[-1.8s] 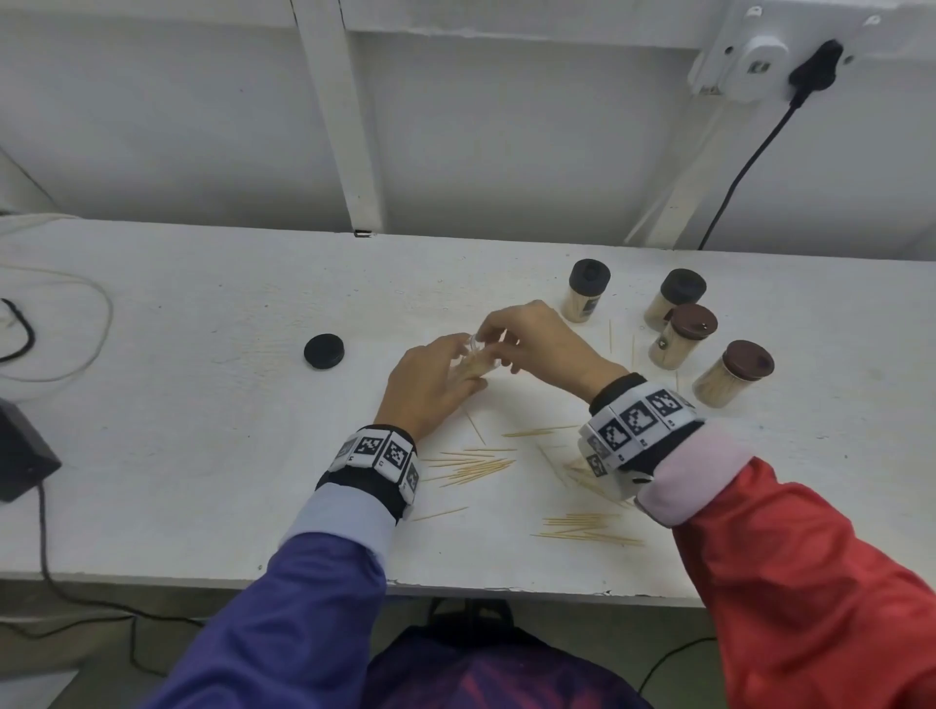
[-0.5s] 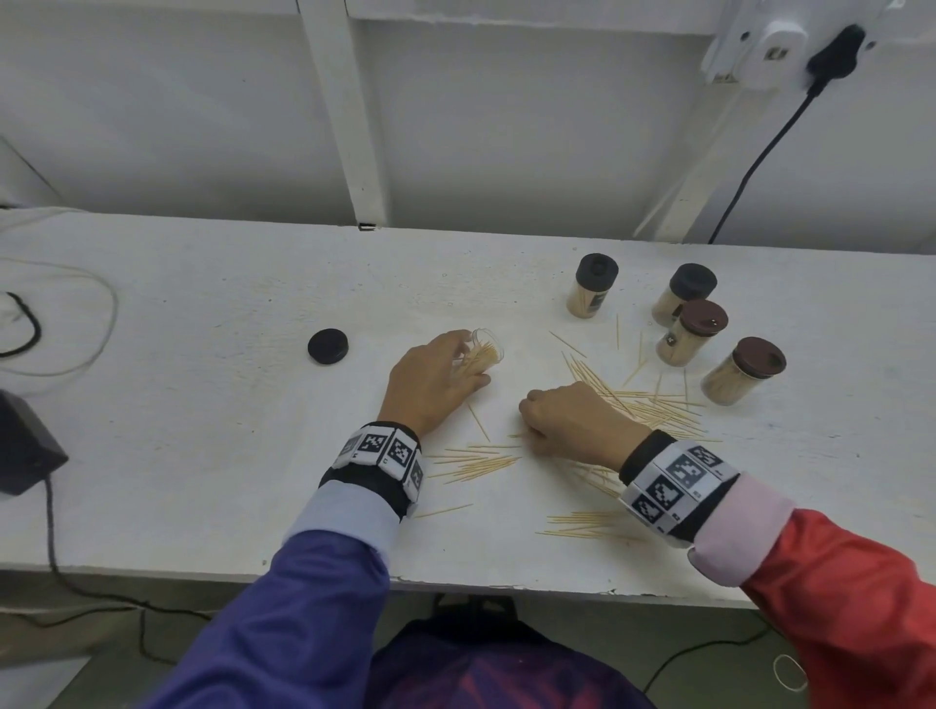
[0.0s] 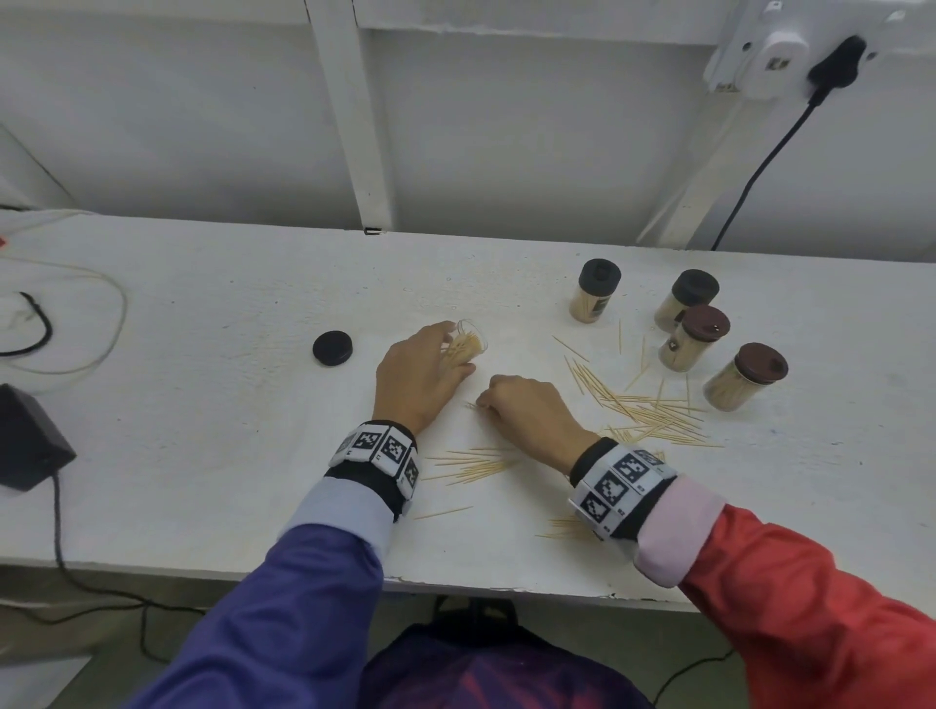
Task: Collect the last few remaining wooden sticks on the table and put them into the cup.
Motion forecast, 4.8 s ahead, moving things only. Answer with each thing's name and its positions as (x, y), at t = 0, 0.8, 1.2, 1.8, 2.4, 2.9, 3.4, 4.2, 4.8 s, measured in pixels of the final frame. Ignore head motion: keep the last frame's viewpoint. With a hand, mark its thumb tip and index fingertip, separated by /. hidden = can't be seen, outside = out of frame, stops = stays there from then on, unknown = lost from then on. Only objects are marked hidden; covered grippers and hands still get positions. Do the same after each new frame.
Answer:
clear plastic cup: (462, 345) (458, 357) (461, 357) (463, 358) (473, 366) (467, 362) (466, 358) (452, 347) (453, 349)
bunch of wooden toothpicks: (472, 465) (461, 468) (457, 467) (471, 449) (505, 355) (473, 354) (472, 346) hidden hidden
left hand: (470, 364)/(450, 329) (463, 377)/(448, 343) (466, 379)/(451, 345) (468, 377)/(454, 342) (475, 386)/(466, 348) (481, 379)/(464, 342) (479, 374)/(461, 340) (460, 368)/(438, 335) (461, 370)/(440, 337)
right hand: (498, 404)/(491, 414) (486, 458)/(486, 467) (490, 455)/(491, 456) (490, 433)/(495, 442) (520, 355)/(523, 365) (484, 351)/(483, 348) (489, 331)/(473, 329) (488, 477)/(471, 413) (497, 437)/(495, 431)

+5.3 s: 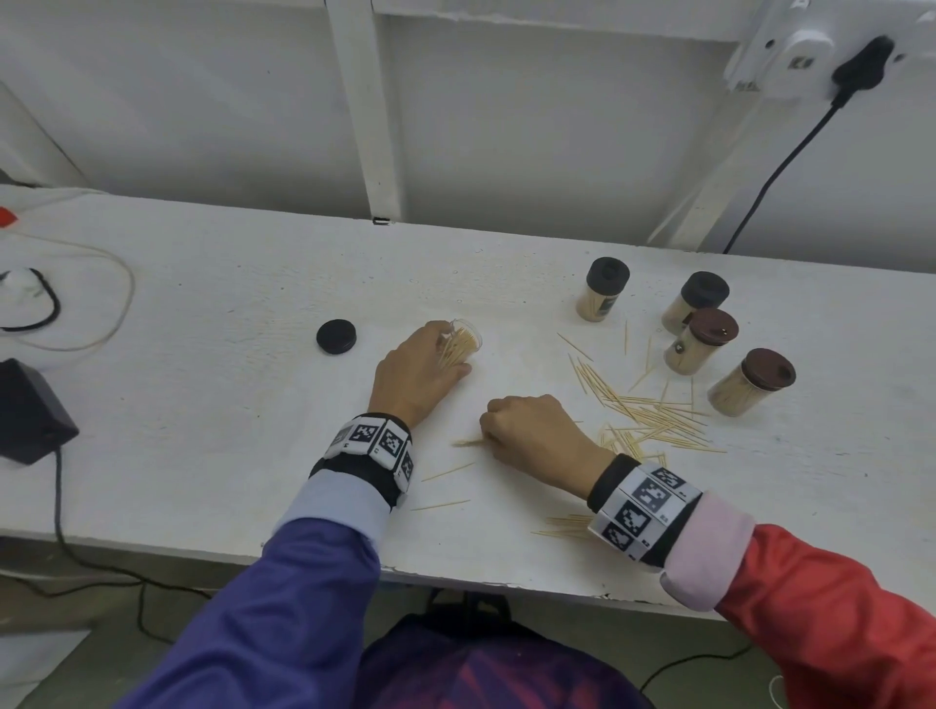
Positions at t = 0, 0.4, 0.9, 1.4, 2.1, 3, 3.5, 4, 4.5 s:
clear plastic cup: (458, 344) (461, 345) (469, 346) (449, 337) (462, 350) (455, 346) (457, 346) (511, 381) (538, 377)
bunch of wooden toothpicks: (471, 441) (490, 368) hidden hidden hidden hidden hidden hidden hidden
pair of wooden toothpicks: (442, 493) (442, 493) (442, 493) (442, 493) (442, 493) (438, 506) (446, 507) (536, 310) hidden
left hand: (466, 365)/(447, 330) (469, 366)/(451, 332) (479, 364)/(457, 329) (460, 354)/(435, 326) (476, 367)/(461, 333) (468, 364)/(452, 333) (468, 366)/(452, 333) (525, 403)/(517, 368) (560, 402)/(546, 368)
right hand: (503, 429)/(503, 433) (499, 364)/(500, 372) (480, 310)/(472, 306) (484, 422)/(477, 426) (472, 320)/(468, 312) (460, 491)/(459, 483) (490, 508)/(482, 496) (546, 324)/(533, 277) (566, 352)/(549, 340)

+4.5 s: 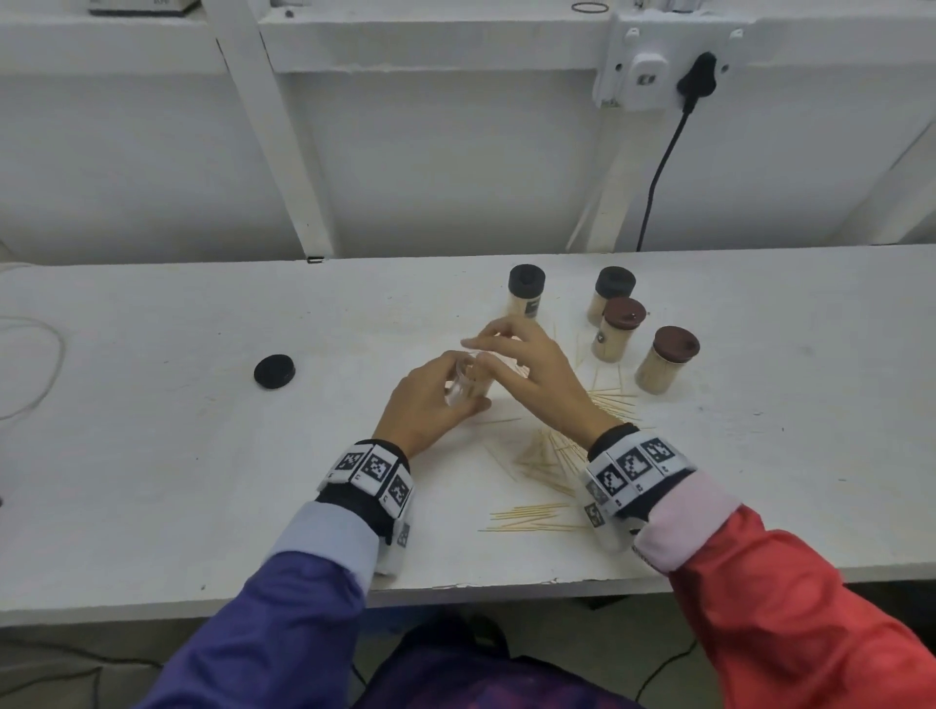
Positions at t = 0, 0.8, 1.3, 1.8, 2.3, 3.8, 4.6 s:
bunch of wooden toothpicks: (537, 386) (537, 386) (545, 405) (550, 404) (570, 419) (557, 385) (523, 375)
right hand: (485, 350)/(469, 342) (531, 354)/(524, 362) (531, 399)/(521, 397) (554, 392)/(542, 397) (571, 463)/(564, 399) (566, 387)/(563, 393) (539, 371)/(534, 384)

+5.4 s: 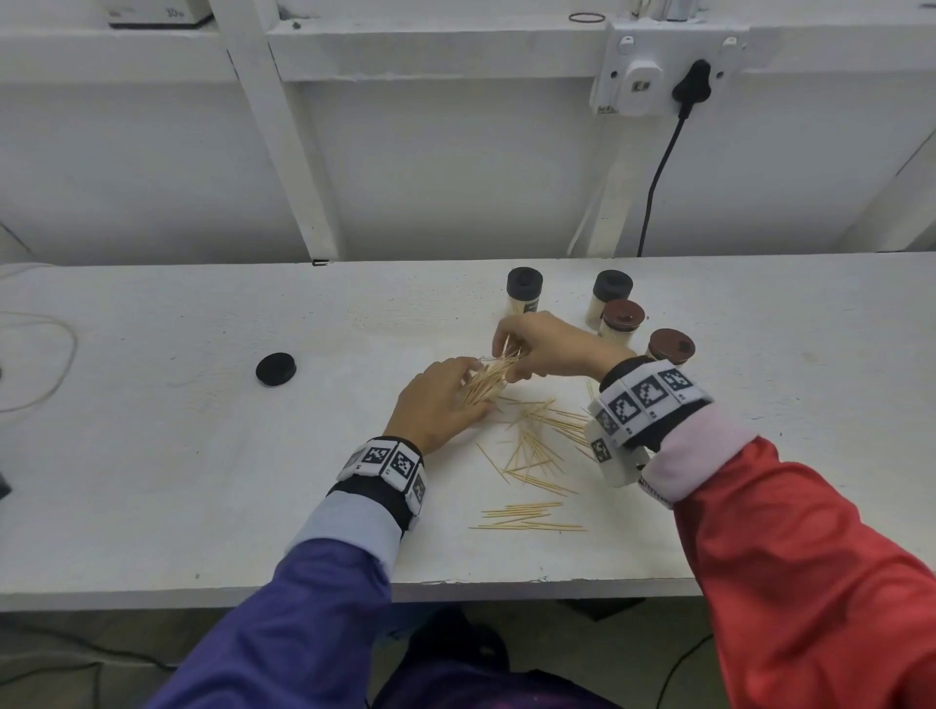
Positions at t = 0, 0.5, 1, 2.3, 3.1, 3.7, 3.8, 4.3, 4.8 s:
clear plastic cup: (481, 383) (479, 382) (476, 382) (469, 371) (468, 372) (476, 377) (480, 382) (490, 392) (499, 394)
bunch of wooden toothpicks: (532, 450) (532, 450) (532, 450) (512, 449) (507, 434) (521, 370) (516, 374) (503, 385) (507, 389)
left hand: (490, 404)/(479, 367) (492, 400)/(478, 369) (492, 399)/(474, 366) (482, 390)/(460, 354) (483, 391)/(460, 354) (473, 397)/(475, 358) (483, 403)/(486, 364) (502, 413)/(499, 370) (504, 418)/(504, 368)
right hand: (511, 374)/(498, 357) (502, 373)/(489, 359) (486, 368)/(478, 362) (521, 474)/(513, 419) (531, 426)/(536, 433) (543, 377)/(541, 379) (539, 381)/(536, 381) (530, 395)/(517, 385) (527, 390)/(525, 379)

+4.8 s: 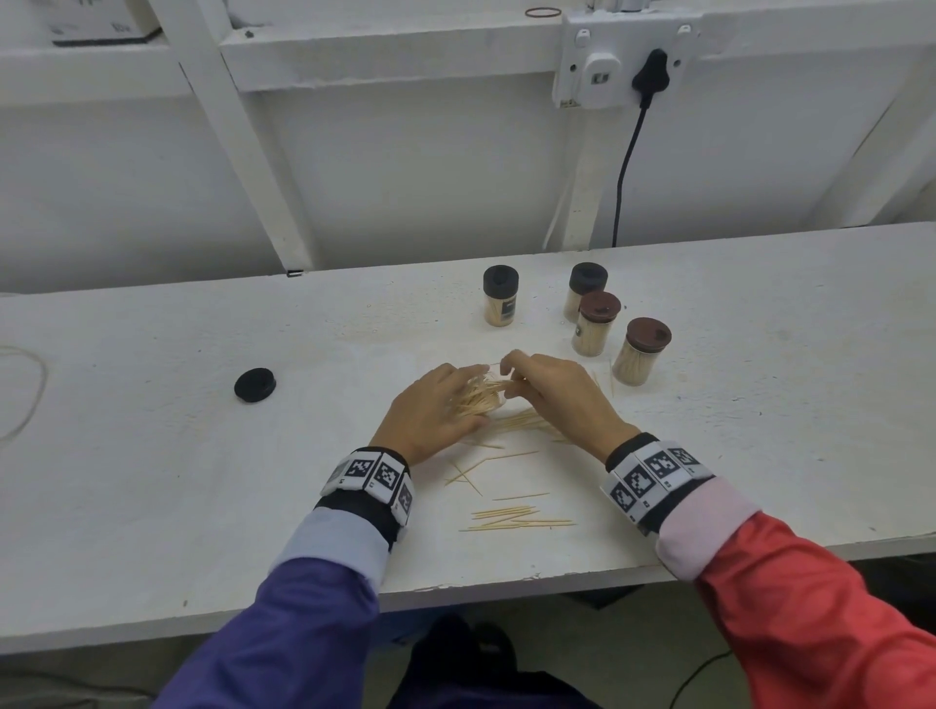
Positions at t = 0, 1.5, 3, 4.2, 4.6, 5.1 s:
clear plastic cup: (481, 395) (473, 389) (460, 373) stops
bunch of wooden toothpicks: hidden hidden (505, 423) (506, 414) (486, 370) (473, 363)
left hand: (487, 418)/(485, 368) (499, 404)/(483, 363) (457, 388)/(446, 353) (460, 394)/(447, 358) (469, 399)/(458, 363) (482, 390)/(456, 357)
right hand: (510, 388)/(507, 378) (483, 405)/(475, 340) (512, 376)/(516, 365) (521, 403)/(518, 407) (503, 356)/(504, 365) (499, 328)/(490, 322)

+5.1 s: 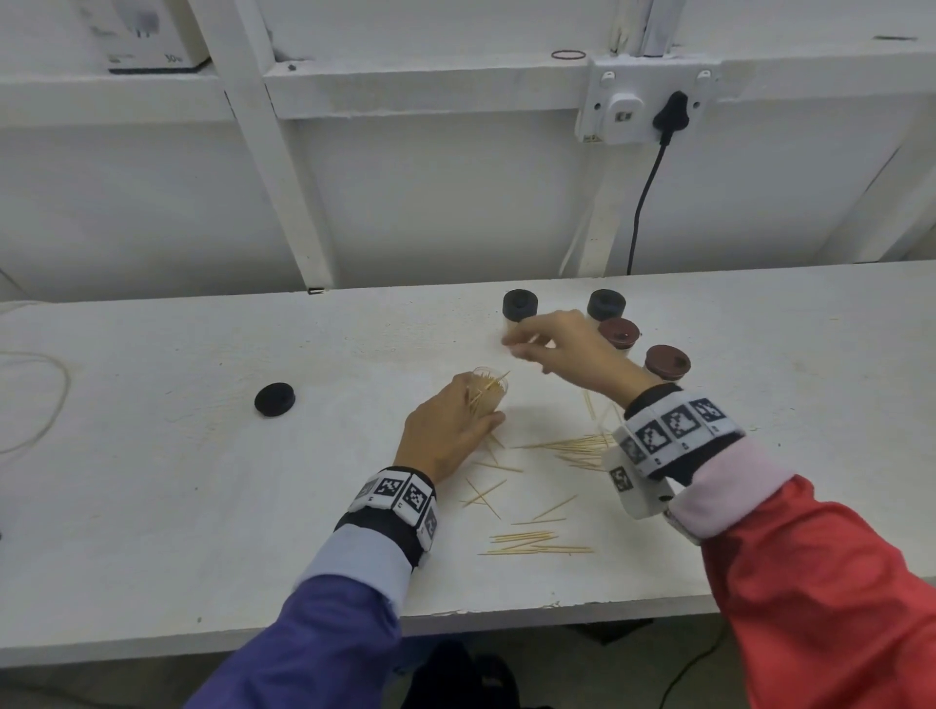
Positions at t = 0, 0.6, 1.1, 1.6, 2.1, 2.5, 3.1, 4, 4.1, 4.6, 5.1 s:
bunch of wooden toothpicks: (573, 450) (573, 450) (573, 450) (573, 450) (567, 449) (569, 450) (552, 438) (549, 412) (548, 401) (507, 396) (493, 397)
left hand: (502, 411)/(475, 378) (501, 413)/(475, 381) (502, 418)/(479, 388) (503, 422)/(480, 394) (503, 425)/(479, 396) (503, 425)/(479, 396) (504, 427)/(480, 398) (489, 426)/(484, 388) (488, 426)/(484, 388) (502, 422)/(486, 390) (506, 420)/(488, 391)
right hand: (521, 351)/(512, 345) (592, 400)/(613, 404) (613, 402)/(593, 407) (594, 402)/(585, 405) (576, 472)/(573, 425) (589, 453)/(579, 447) (574, 428)/(576, 434) (568, 414)/(565, 422) (561, 405)/(562, 416) (530, 389)/(526, 398) (503, 395)/(507, 387)

